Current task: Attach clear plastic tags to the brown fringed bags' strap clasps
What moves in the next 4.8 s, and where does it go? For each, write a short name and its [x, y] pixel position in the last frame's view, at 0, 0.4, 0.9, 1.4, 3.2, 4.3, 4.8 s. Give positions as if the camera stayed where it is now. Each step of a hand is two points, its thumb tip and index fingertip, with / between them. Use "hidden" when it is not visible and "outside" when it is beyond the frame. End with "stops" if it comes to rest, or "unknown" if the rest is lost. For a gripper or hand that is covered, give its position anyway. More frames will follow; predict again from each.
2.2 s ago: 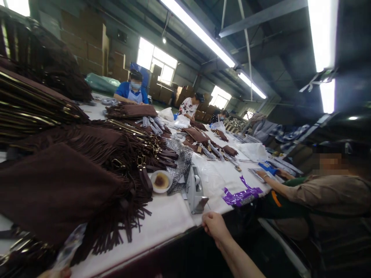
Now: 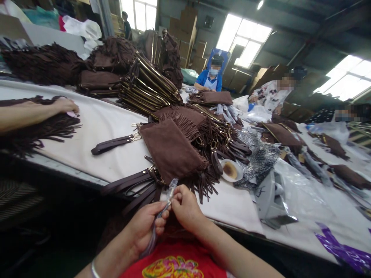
long clear plastic sleeve: [163, 210] [170, 196] hidden hidden [207, 174] [218, 188] [218, 188]
left hand: [168, 203]/[168, 207] [170, 201]/[170, 215] [163, 208]/[168, 209] [160, 207]/[164, 215] [175, 192]/[175, 184] [195, 172]/[200, 182] [198, 169]/[199, 176]
right hand: [174, 201]/[173, 196] [171, 201]/[169, 197] [162, 203]/[156, 202] [162, 200]/[161, 203] [206, 170]/[203, 171] unknown

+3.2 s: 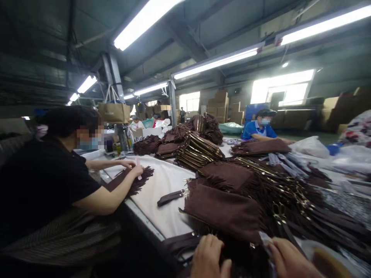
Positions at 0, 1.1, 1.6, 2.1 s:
long clear plastic sleeve: [268, 251] outside stops
left hand: [228, 267]/[227, 254] [250, 242]/[261, 262] [254, 239]/[258, 251] [264, 263]/[266, 275]

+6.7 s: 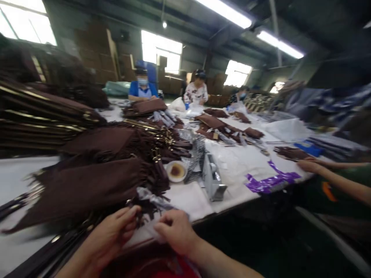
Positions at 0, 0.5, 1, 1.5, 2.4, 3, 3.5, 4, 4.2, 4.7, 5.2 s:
brown fringed suede bag: [87, 190] [82, 194] [79, 195] [78, 195] [71, 198] [66, 199] [73, 197] [77, 197] [76, 197] [78, 196] [80, 195]
small clear plastic tag: [152, 230] [146, 241] [144, 244] [135, 246] [143, 248] [137, 238] [139, 230] [133, 238] [124, 240] [117, 246] [129, 227]
left hand: [139, 211]/[138, 215] [135, 215]/[129, 230] [134, 217]/[128, 232] [125, 232]/[131, 236] [135, 217]/[135, 228] [135, 215]/[135, 226] unknown
right hand: [156, 225]/[153, 232] [148, 234]/[148, 240] [145, 235]/[143, 241] [134, 227]/[136, 236] [141, 234]/[146, 225] [143, 223]/[144, 220] [145, 214]/[141, 212] [137, 220]/[138, 223] [130, 228]/[132, 232] [126, 231]/[128, 237] [132, 212]/[130, 222]

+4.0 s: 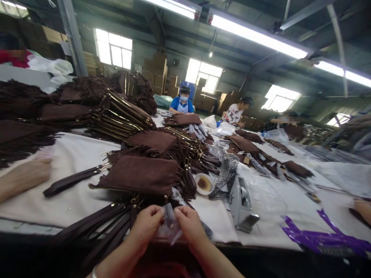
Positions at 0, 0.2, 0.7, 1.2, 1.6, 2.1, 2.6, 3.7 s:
small clear plastic tag: [169, 224] [163, 222] [158, 224] [166, 214] [163, 211] [158, 206] [157, 209] hidden
left hand: [167, 208]/[164, 216] [164, 202]/[162, 208] [163, 206]/[163, 211] [166, 203]/[166, 207] [168, 198]/[166, 207] [163, 204]/[162, 211] [157, 211]/[161, 215] [158, 214]/[155, 224]
right hand: [174, 210]/[172, 213] [169, 215]/[168, 219] [165, 216]/[165, 222] [170, 203]/[167, 210] [171, 204]/[166, 204] [166, 205]/[160, 206] [162, 205]/[158, 205] [158, 215]/[161, 215]

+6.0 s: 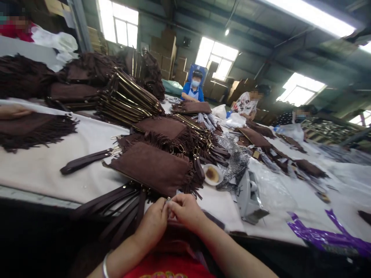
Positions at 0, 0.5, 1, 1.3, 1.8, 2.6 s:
left hand: [168, 204]/[169, 213] [163, 207]/[168, 203] [164, 209]/[167, 203] [165, 206]/[167, 206] [172, 211]/[167, 217] [172, 209]/[168, 222]

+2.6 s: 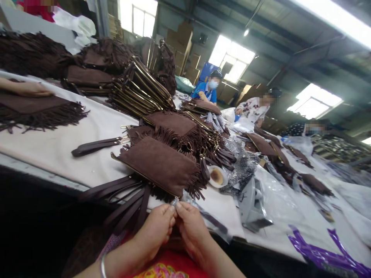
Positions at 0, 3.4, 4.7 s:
brown fringed suede bag: [158, 165] [203, 109] [203, 109]
brown fringed suede bag: hidden [191, 123] [175, 146]
left hand: [179, 205]/[173, 218] [188, 119]/[186, 119] [200, 205]/[196, 204]
right hand: [177, 205]/[176, 215] [201, 187]/[210, 170] unknown

